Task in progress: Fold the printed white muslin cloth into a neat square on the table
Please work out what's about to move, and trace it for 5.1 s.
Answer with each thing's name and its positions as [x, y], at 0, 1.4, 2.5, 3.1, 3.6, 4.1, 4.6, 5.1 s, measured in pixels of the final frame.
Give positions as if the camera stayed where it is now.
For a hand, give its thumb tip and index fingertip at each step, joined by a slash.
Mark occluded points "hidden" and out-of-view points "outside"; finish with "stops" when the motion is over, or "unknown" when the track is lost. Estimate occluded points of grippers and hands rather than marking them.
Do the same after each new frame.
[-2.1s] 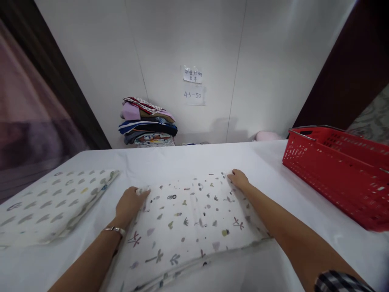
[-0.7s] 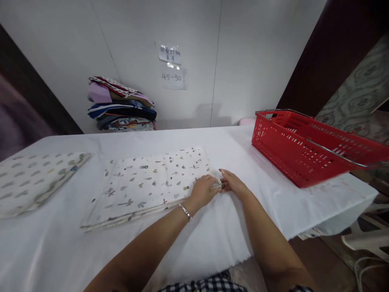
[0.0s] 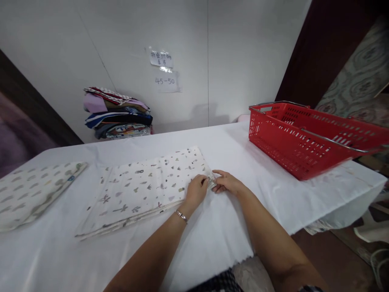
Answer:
left hand: [207, 179]/[209, 182] [212, 184]/[212, 186] [193, 195]/[199, 193] [210, 181]/[212, 186] [208, 180]/[209, 183] [211, 184]/[212, 185] stops
right hand: [214, 182]/[211, 173] [212, 175]/[212, 173] [214, 181]/[212, 172] [213, 173]/[210, 173] [213, 181]/[211, 172] stops

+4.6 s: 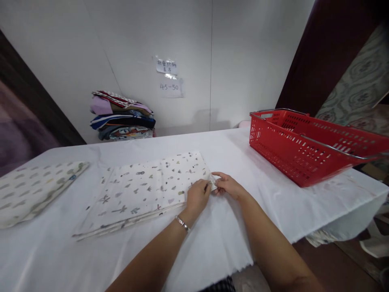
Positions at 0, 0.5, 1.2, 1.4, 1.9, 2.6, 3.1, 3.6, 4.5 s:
white muslin cloth with small plant print: [152, 187] [152, 187] [151, 187] [152, 187] [156, 185] [161, 185] [162, 187] [160, 188] [155, 188]
left hand: [209, 185]/[211, 189] [210, 186]/[211, 189] [209, 183]/[211, 190] [209, 183]/[209, 186] [212, 191]/[215, 188] [160, 214]/[164, 210] [104, 231]/[114, 222] [108, 233]/[117, 227] [127, 229]/[133, 225]
right hand: [215, 184]/[211, 175] [215, 184]/[211, 173] [215, 186]/[210, 174] [215, 185]/[211, 174] [213, 183]/[211, 175] [218, 189]/[213, 186] [218, 189]/[214, 188] [219, 186]/[216, 185] [159, 213]/[159, 217]

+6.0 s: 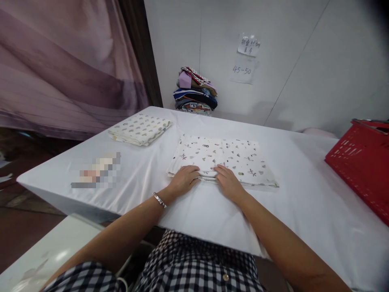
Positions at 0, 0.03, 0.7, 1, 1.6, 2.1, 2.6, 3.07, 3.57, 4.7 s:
left hand: [199, 180]/[200, 178] [199, 179]/[200, 178] [200, 179]/[200, 178] [199, 180]/[199, 180] [177, 176]/[181, 171] [174, 174]/[182, 171] [174, 179]/[183, 176] [164, 172]/[168, 168] [176, 170]/[171, 173] [179, 159]/[175, 155]
right hand: [219, 179]/[215, 181] [219, 179]/[215, 180] [215, 184]/[215, 183] [216, 183]/[215, 183] [220, 180]/[214, 179] [222, 178]/[216, 176] [223, 180]/[216, 180] [223, 182]/[215, 179] [223, 181]/[215, 179] [279, 187]/[276, 184]

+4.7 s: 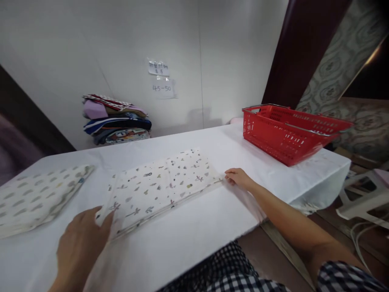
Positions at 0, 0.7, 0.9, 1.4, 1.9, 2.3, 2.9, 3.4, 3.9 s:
left hand: [115, 210]/[109, 208] [216, 178]/[215, 181] [215, 176]/[214, 182] [214, 175]/[214, 182] [218, 180]/[216, 182] [215, 176]/[214, 181] stops
right hand: [226, 175]/[224, 174] [221, 179]/[222, 180] [221, 179]/[221, 180] [217, 179]/[221, 181] [220, 178]/[222, 180] [220, 175]/[224, 178] [219, 178]/[222, 178] [220, 176]/[219, 177] [221, 179]/[222, 175]

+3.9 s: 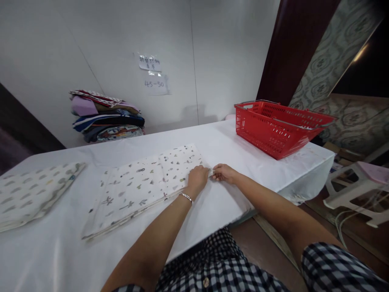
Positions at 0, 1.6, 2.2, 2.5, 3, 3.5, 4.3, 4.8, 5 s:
white muslin cloth with small plant print: [155, 182] [162, 178] [157, 182] [159, 186] [160, 186] [166, 179] [164, 179] [159, 179] [157, 181]
left hand: [207, 172]/[207, 175] [115, 200]/[116, 200] [131, 176]/[126, 170] [131, 180]/[126, 173] [134, 173]/[126, 168] unknown

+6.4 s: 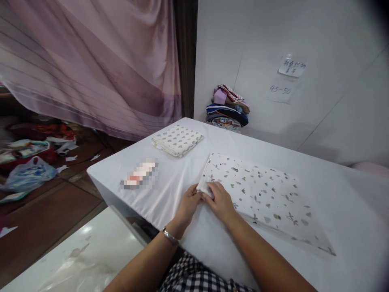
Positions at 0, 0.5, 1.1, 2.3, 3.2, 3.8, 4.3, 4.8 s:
white muslin cloth with small plant print: [255, 191] [255, 191] [254, 191] [255, 193] [254, 193] [250, 189] [246, 186] [246, 186]
left hand: [204, 192]/[204, 184] [203, 194]/[204, 187] [201, 196]/[200, 184] [203, 193]/[200, 193] [199, 193]/[196, 187] [196, 190]/[193, 184] [196, 188]/[191, 178] [189, 185]/[184, 174]
right hand: [206, 192]/[204, 185] [207, 193]/[203, 191] [204, 197]/[201, 191] [209, 192]/[205, 188] [204, 196]/[202, 196] [232, 214]/[225, 205] [317, 253]/[304, 235] [280, 223]/[276, 205]

